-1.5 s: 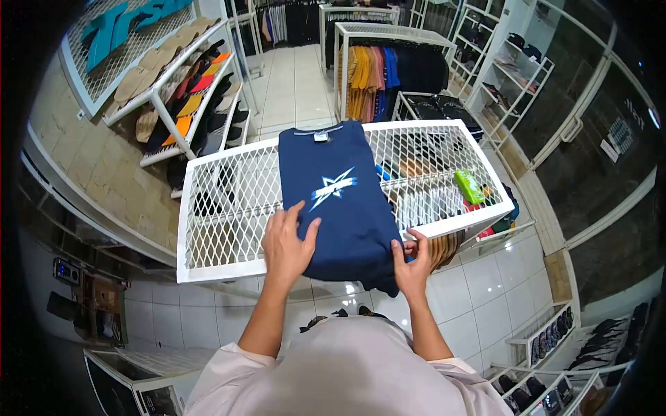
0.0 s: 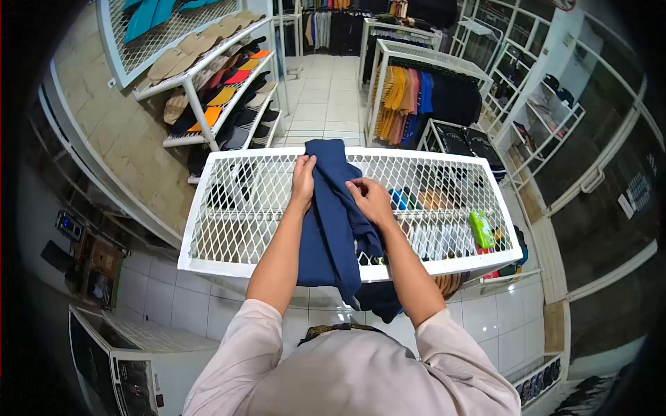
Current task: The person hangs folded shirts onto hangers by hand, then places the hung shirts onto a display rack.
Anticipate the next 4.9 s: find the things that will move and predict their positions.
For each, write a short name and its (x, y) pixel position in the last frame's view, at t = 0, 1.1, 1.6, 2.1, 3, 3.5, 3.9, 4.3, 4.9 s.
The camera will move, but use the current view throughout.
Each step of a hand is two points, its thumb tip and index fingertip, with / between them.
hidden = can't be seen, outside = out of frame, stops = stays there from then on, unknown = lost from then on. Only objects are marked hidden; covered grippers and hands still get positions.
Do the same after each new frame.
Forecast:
navy T-shirt with star logo: (333, 220) (333, 194) (337, 208) (336, 214) (327, 221) (332, 219) (359, 220) (348, 211) (315, 230)
left hand: (311, 157)/(316, 158) (257, 125)/(249, 127) (281, 270)/(267, 277) (279, 275)/(276, 282) (267, 284)/(255, 281) (285, 287)/(282, 283) (318, 192)/(310, 182) (281, 136)/(278, 139) (228, 197)/(216, 194)
right hand: (347, 185)/(354, 186) (422, 118)/(426, 118) (379, 238)/(387, 246) (386, 222)/(385, 227) (316, 183)/(326, 179) (294, 140)/(302, 145) (377, 173)/(384, 166) stops

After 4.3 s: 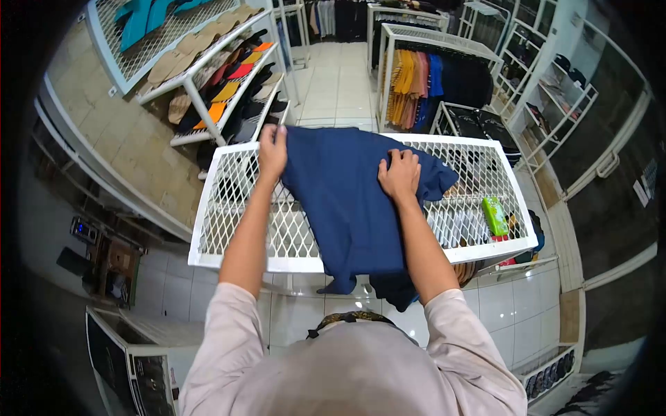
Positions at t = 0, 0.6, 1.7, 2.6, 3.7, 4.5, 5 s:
navy T-shirt with star logo: (356, 200) (322, 220) (324, 231) (344, 203) (338, 210) (334, 219) (362, 215)
left hand: (283, 127)/(281, 130) (233, 191)/(222, 189) (238, 252)/(242, 239) (269, 160)/(268, 170) (256, 260)/(255, 257) (240, 272)/(237, 284) (249, 279)/(252, 284)
right hand: (384, 161)/(391, 153) (384, 162)/(393, 153) (436, 204)/(428, 203) (417, 155)/(427, 153) (440, 246)/(453, 223) (445, 274)/(464, 253) (444, 278)/(465, 253)

